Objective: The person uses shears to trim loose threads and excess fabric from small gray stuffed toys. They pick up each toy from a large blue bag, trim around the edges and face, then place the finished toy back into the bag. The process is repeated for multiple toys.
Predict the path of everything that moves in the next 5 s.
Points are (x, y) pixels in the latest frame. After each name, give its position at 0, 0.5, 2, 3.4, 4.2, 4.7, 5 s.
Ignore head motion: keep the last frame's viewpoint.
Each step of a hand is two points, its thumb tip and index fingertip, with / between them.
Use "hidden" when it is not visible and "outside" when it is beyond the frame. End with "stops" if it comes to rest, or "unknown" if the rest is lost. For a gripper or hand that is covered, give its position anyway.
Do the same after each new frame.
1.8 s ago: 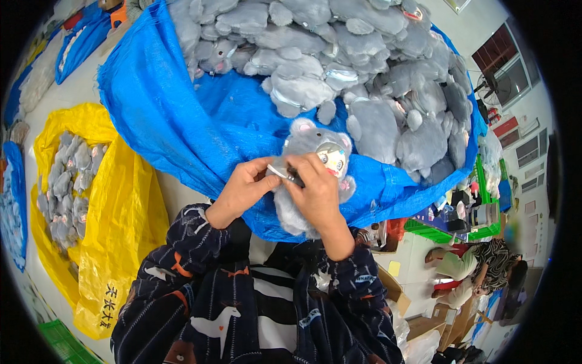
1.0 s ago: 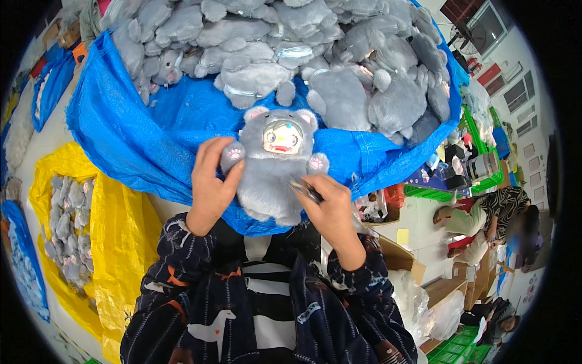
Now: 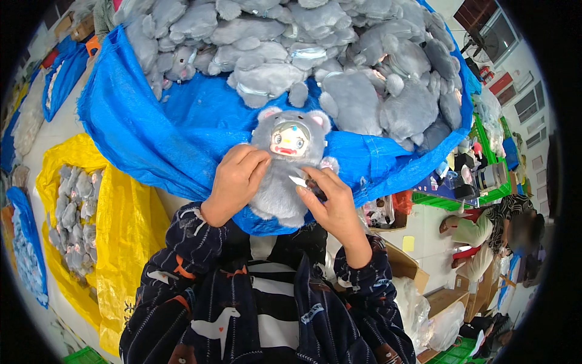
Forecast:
small metal thread shears: (306, 183) (285, 165) (278, 164) (316, 172) (355, 170) (319, 198) (285, 181)
gray plush bear toy: (287, 166) (283, 164) (280, 164) (266, 157) (273, 160) (271, 153) (273, 162)
left hand: (265, 163)/(266, 157) (268, 169)/(265, 167) (260, 162)/(259, 159) (296, 190)/(297, 183) (256, 202)/(250, 204) (257, 201)/(262, 197) (261, 205)/(265, 204)
right hand: (299, 191)/(307, 172) (288, 177)/(296, 160) (281, 172)/(288, 158) (307, 169)/(313, 164) (342, 167)/(336, 175) (306, 193)/(308, 197) (279, 173)/(283, 162)

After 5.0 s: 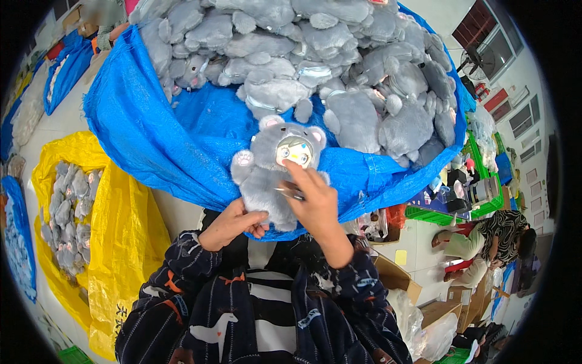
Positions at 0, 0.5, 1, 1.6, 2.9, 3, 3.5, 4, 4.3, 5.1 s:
small metal thread shears: (291, 191) (314, 199) (404, 154) hidden (329, 205) (331, 203) (320, 214) (318, 218) (320, 214) (335, 198)
gray plush bear toy: (278, 173) (278, 173) (44, 146) hidden hidden hidden hidden hidden hidden hidden
gray plush bear toy: (406, 127) (406, 127) (406, 127) (404, 126) (281, 180) (287, 180) (290, 179) (285, 184) (288, 182) (280, 188)
left hand: (265, 214)/(268, 213) (260, 202)/(269, 201) (80, 203)/(82, 159) (238, 201)/(248, 199) (237, 186)/(247, 203) (239, 184)/(256, 190) (270, 205)/(267, 187) (241, 183)/(257, 177) (270, 213)/(271, 195) (264, 211)/(266, 198)
right hand: (285, 184)/(289, 173) (290, 212)/(293, 199) (392, 148)/(407, 142) (389, 145)/(408, 136) (315, 206)/(311, 201) (317, 204)/(312, 200) (302, 212)/(307, 204) (299, 218)/(303, 206) (302, 215)/(306, 204) (318, 194)/(317, 196)

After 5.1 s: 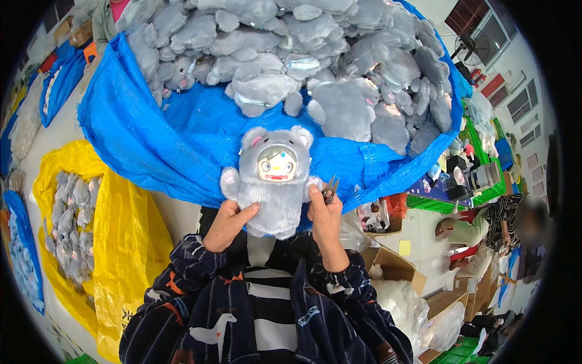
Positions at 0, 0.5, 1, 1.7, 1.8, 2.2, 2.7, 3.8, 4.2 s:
small metal thread shears: (330, 190) (348, 194) (319, 174) (309, 184) (309, 184) (304, 179) (300, 178) (298, 175) (345, 207)
left hand: (258, 207)/(260, 194) (261, 206)/(263, 192) (285, 192)/(273, 151) (284, 194)/(271, 156) stops
right hand: (312, 187)/(312, 189) (331, 190)/(333, 179) (304, 171)/(316, 153) (309, 193)/(315, 170) (309, 193)/(315, 170) (302, 188)/(309, 167) (302, 187)/(307, 167) (292, 173)/(298, 161) (331, 197)/(332, 209)

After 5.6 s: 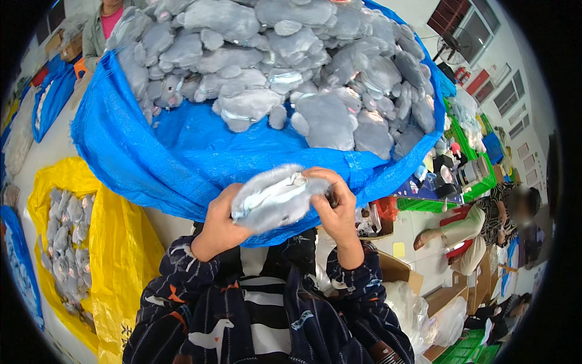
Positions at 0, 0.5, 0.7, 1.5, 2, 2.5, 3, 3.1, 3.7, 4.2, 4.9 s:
small metal thread shears: (331, 196) (326, 207) (324, 211) (302, 194) (294, 189) (300, 182) (306, 185) (306, 188) (312, 187) (331, 207) (326, 211)
gray plush bear toy: (275, 198) (276, 194) (279, 196) (268, 163) (272, 167) (272, 168) (274, 167) (276, 167) (277, 170) (289, 179) (284, 183)
left hand: (266, 220)/(257, 192) (255, 215)/(252, 195) (258, 214)/(256, 196) (268, 188)/(262, 165) (268, 177)/(273, 174) (273, 183)/(277, 180) (280, 189)/(281, 183) (284, 185)/(283, 176) (285, 178)/(288, 179) (293, 194)/(289, 174) (264, 223)/(281, 190)
right hand: (309, 195)/(311, 178) (325, 221)/(329, 209) (313, 214)/(325, 195) (287, 189)/(302, 179) (284, 189)/(286, 177) (288, 185)/(290, 189) (289, 190)/(289, 197) (291, 191)/(290, 196) (293, 189)/(292, 188) (312, 207)/(308, 210) (325, 211)/(325, 186)

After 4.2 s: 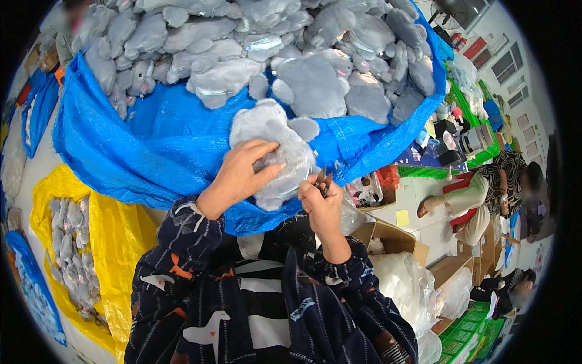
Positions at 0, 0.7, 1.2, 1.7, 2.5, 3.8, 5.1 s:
small metal thread shears: (324, 182) (318, 187) (319, 166) (319, 138) (322, 129) (303, 162) (300, 175)
gray plush bear toy: (273, 154) (268, 158) (272, 159) (257, 160) (262, 165) (245, 134) (248, 140)
left hand: (280, 171)/(273, 148) (252, 205)/(266, 168) (235, 180)/(234, 138) (229, 159)/(228, 139) (245, 183)/(244, 162) (244, 176)/(241, 154) (274, 171)/(278, 161)
right hand: (302, 183)/(299, 187) (318, 186)/(314, 159) (304, 168)/(318, 132) (289, 153)/(294, 134) (312, 117)/(315, 132) (282, 161)/(287, 160) (297, 181)/(305, 168)

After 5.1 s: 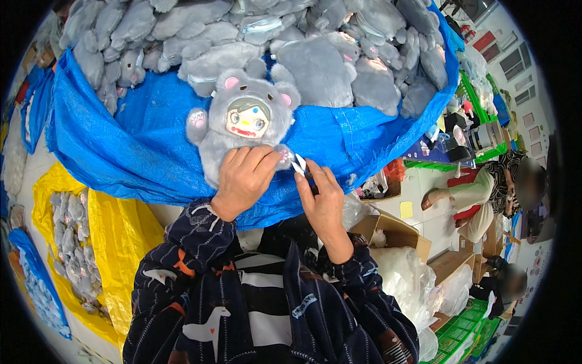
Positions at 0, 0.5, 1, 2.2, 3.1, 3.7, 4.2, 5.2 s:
small metal thread shears: (302, 168) (302, 164) (328, 162) (291, 189) hidden hidden (357, 87) (266, 221)
gray plush bear toy: (246, 130) (246, 131) (246, 130) (248, 132) (211, 142) (25, 203) hidden hidden
gray plush bear toy: (314, 72) (314, 72) (314, 72) (314, 72) (314, 72) (314, 72) (304, 70) (232, 149)
left hand: (273, 165)/(278, 154) (273, 166)/(280, 155) (272, 166)/(277, 157) (229, 182)/(235, 186) (218, 184)/(229, 168) (65, 230)/(59, 183) (202, 183)/(214, 175) (225, 190)/(225, 165)
right hand: (299, 175)/(308, 161) (296, 171)/(307, 158) (304, 163)/(311, 147) (271, 193)/(269, 197) (258, 207)/(256, 195) (332, 105)/(339, 98) (338, 93)/(340, 90) (258, 225)/(256, 217)

